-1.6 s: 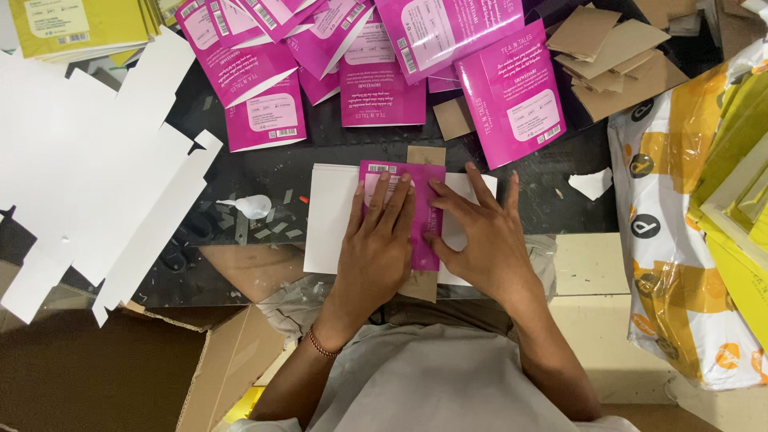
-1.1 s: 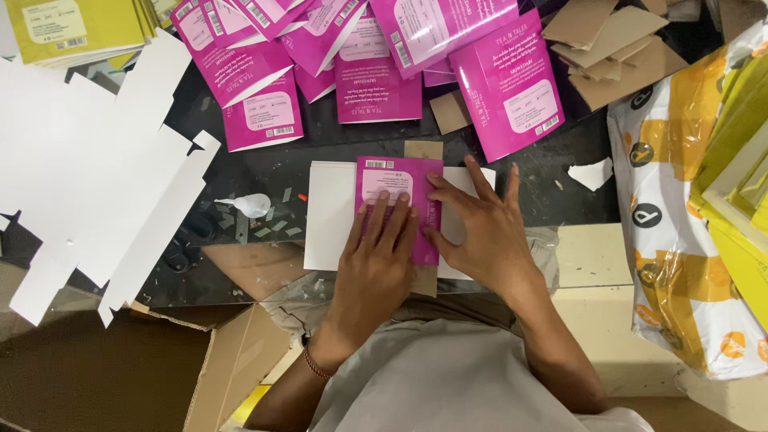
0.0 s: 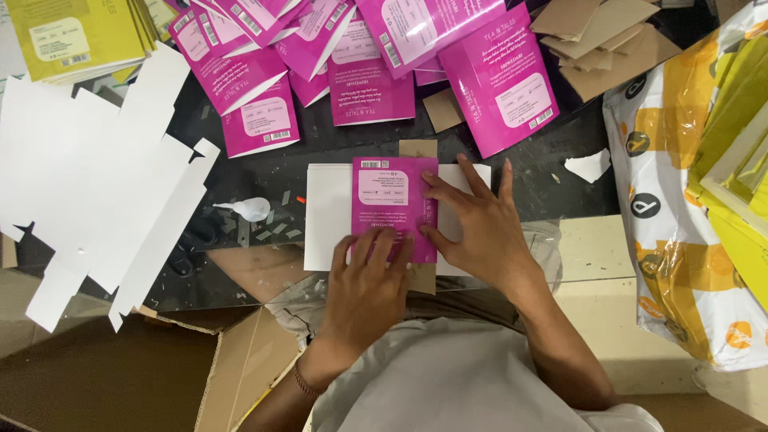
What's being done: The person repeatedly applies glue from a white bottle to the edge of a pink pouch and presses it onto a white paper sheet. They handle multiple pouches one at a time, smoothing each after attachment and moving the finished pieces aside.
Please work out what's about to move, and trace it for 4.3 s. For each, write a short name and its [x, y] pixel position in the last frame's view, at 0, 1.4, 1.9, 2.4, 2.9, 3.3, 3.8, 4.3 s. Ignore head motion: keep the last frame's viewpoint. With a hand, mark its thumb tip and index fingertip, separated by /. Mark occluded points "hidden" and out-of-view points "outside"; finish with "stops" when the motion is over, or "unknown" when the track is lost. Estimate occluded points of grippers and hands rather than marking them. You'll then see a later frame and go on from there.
pink printed pouch: [395, 210] [395, 210] [394, 210] [392, 208] [353, 60] outside hidden hidden
pink printed pouch with white inside: hidden hidden hidden hidden [382, 220] [382, 220] [396, 217] [401, 215]
left hand: [396, 266]/[409, 241] [396, 252]/[378, 285] [410, 280]/[392, 306] [378, 178]/[359, 154] [309, 30]/[290, 35] outside [426, 233]/[408, 186] [439, 238]/[419, 182]
right hand: [423, 229]/[421, 196] [425, 230]/[426, 189] [422, 234]/[426, 189] [403, 293]/[409, 279] [404, 293]/[406, 284] [405, 293]/[407, 281] [469, 233]/[479, 212] [465, 237]/[505, 199]

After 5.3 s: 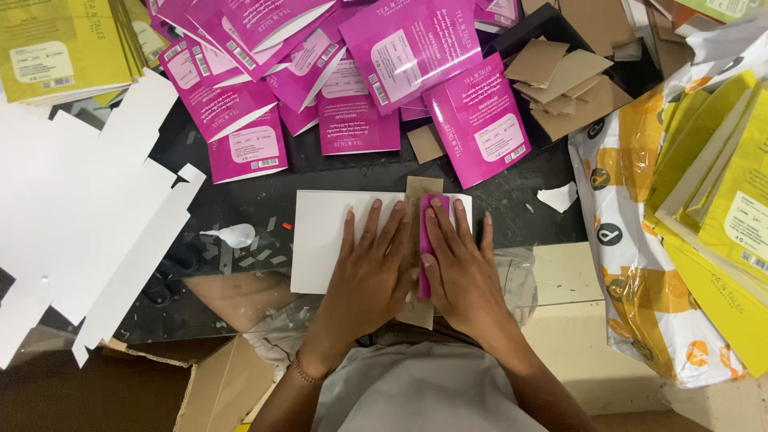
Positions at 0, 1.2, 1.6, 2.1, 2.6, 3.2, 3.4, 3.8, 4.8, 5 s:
pink printed pouch with white inside: [378, 242] [374, 245] [373, 244] [357, 243] [361, 242] [357, 240] [358, 242] [357, 242] [363, 241] [364, 241]
brown cardboard strip: [419, 252] [428, 257] [402, 251] stops
small white glue bottle: [236, 235] [236, 235] [236, 235] [236, 238] [332, 276] [333, 279] [334, 279] [335, 279] [345, 217] [347, 205]
left hand: [417, 269]/[415, 218] [447, 297]/[419, 256] [271, 251]/[244, 261] [248, 231]/[233, 221] [348, 278]/[351, 263] [356, 277]/[353, 273] [359, 276]/[354, 272] [359, 277]/[354, 271] [369, 214]/[360, 211] [371, 200]/[362, 198]
right hand: [427, 256]/[426, 212] [437, 260]/[430, 228] [437, 274]/[428, 235] [413, 273]/[405, 233] [410, 269]/[407, 243] [410, 278]/[406, 255] [410, 283]/[407, 255] [409, 282]/[406, 255] [410, 280]/[410, 250] [409, 281]/[411, 249]

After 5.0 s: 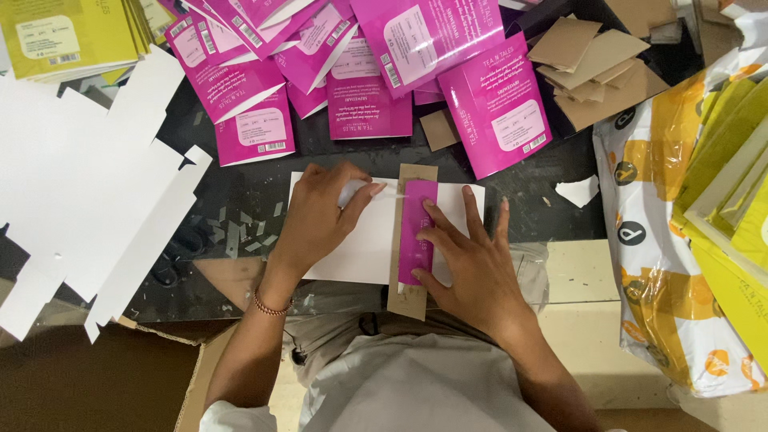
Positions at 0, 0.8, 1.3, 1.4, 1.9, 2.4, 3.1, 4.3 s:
pink printed pouch with white inside: [372, 229] [358, 230] [349, 230] [348, 229] [369, 229] [382, 226] stops
small white glue bottle: [355, 192] [247, 196] [247, 208] stops
left hand: [380, 188]/[371, 185] [254, 201]/[248, 185] [231, 235]/[236, 239] [268, 240]/[254, 231] [325, 259]/[312, 201] [383, 246]/[393, 217] [381, 238]/[397, 199] [386, 235]/[396, 198]
right hand: [417, 272]/[420, 239] [410, 274]/[415, 239] [402, 273]/[401, 240] [401, 272]/[404, 241] [399, 271]/[403, 239] [409, 270]/[408, 236] stops

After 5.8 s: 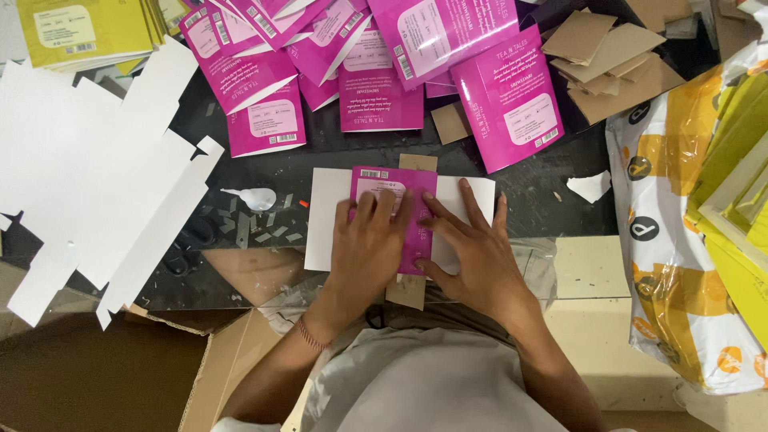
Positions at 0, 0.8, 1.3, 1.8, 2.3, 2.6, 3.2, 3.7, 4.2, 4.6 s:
pink printed pouch with white inside: [391, 221] [390, 222] [408, 212] outside hidden hidden hidden hidden hidden hidden
brown cardboard strip: [412, 232] [412, 232] [421, 219] [410, 239] [410, 218] [376, 212] [398, 213] [407, 220] [428, 230] [440, 234]
left hand: [400, 212]/[410, 195] [372, 254]/[335, 218] [392, 234]/[386, 223] outside [361, 148]/[373, 153] [380, 207]/[379, 212] [396, 213]/[394, 222] [409, 211]/[403, 184] [418, 220]/[413, 180] [417, 230]/[422, 191]
right hand: [414, 263]/[418, 229] [432, 295]/[438, 309] [412, 297]/[420, 307] [434, 305]/[446, 316] [435, 294]/[438, 305] [466, 258]/[464, 250] [460, 263]/[499, 221] [490, 253]/[479, 202] [444, 241]/[449, 191] [443, 237]/[442, 194]

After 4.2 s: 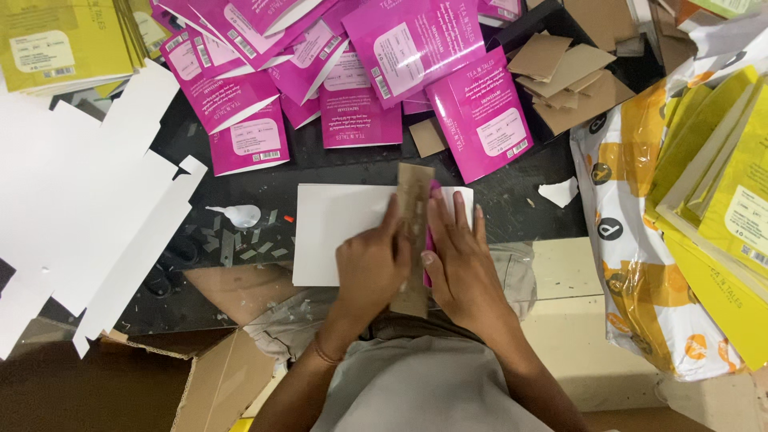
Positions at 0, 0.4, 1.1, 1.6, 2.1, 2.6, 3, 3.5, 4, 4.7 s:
small white glue bottle: [241, 215] [241, 215] [241, 215] [241, 215] [236, 215] [356, 276] [356, 279] [359, 271] [357, 259] [364, 219]
left hand: [401, 230]/[395, 192] [401, 240]/[404, 202] [405, 246]/[411, 218] [272, 218]/[213, 215] [257, 206]/[249, 195] [371, 284]/[374, 265] [379, 279]/[374, 271] [382, 266]/[379, 263] [382, 251]/[378, 249] [387, 210]/[381, 209]
right hand: [427, 249]/[430, 201] [426, 246]/[423, 204] [437, 247]/[420, 213] [433, 267]/[421, 214] [432, 266]/[421, 244] [431, 274]/[425, 254] [432, 276]/[425, 250] stops

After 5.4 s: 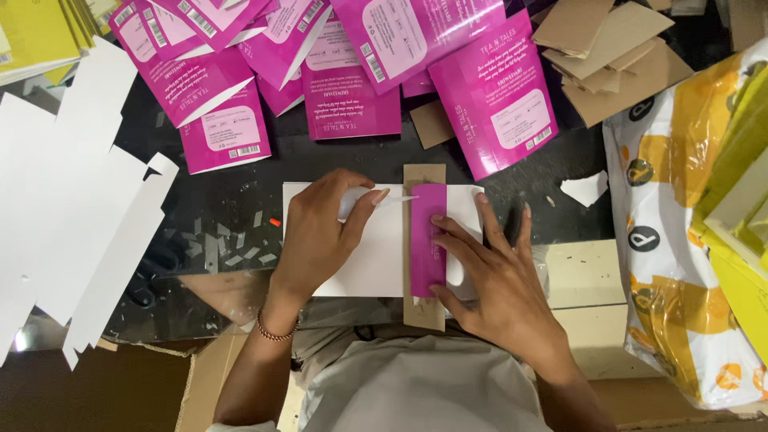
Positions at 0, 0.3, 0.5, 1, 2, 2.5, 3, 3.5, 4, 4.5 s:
pink printed pouch with white inside: [370, 240] [369, 236] [370, 235] [364, 237] [345, 235] [351, 232] [382, 227] stops
small white glue bottle: [356, 200] [357, 194] [358, 200] [309, 227] [216, 226] stops
left hand: [379, 195]/[367, 191] [380, 184]/[370, 179] [379, 191]/[370, 182] [307, 229]/[325, 198] [272, 256]/[259, 233] [293, 262]/[278, 260] [420, 283]/[393, 221] [391, 246]/[401, 199] [396, 251]/[400, 201] [390, 241]/[402, 201]
right hand: [432, 286]/[434, 239] [431, 281]/[433, 214] [435, 284]/[431, 212] [430, 285]/[431, 218] [411, 284]/[412, 219] [407, 283]/[412, 220] [422, 283]/[413, 215] [412, 279]/[414, 213] stops

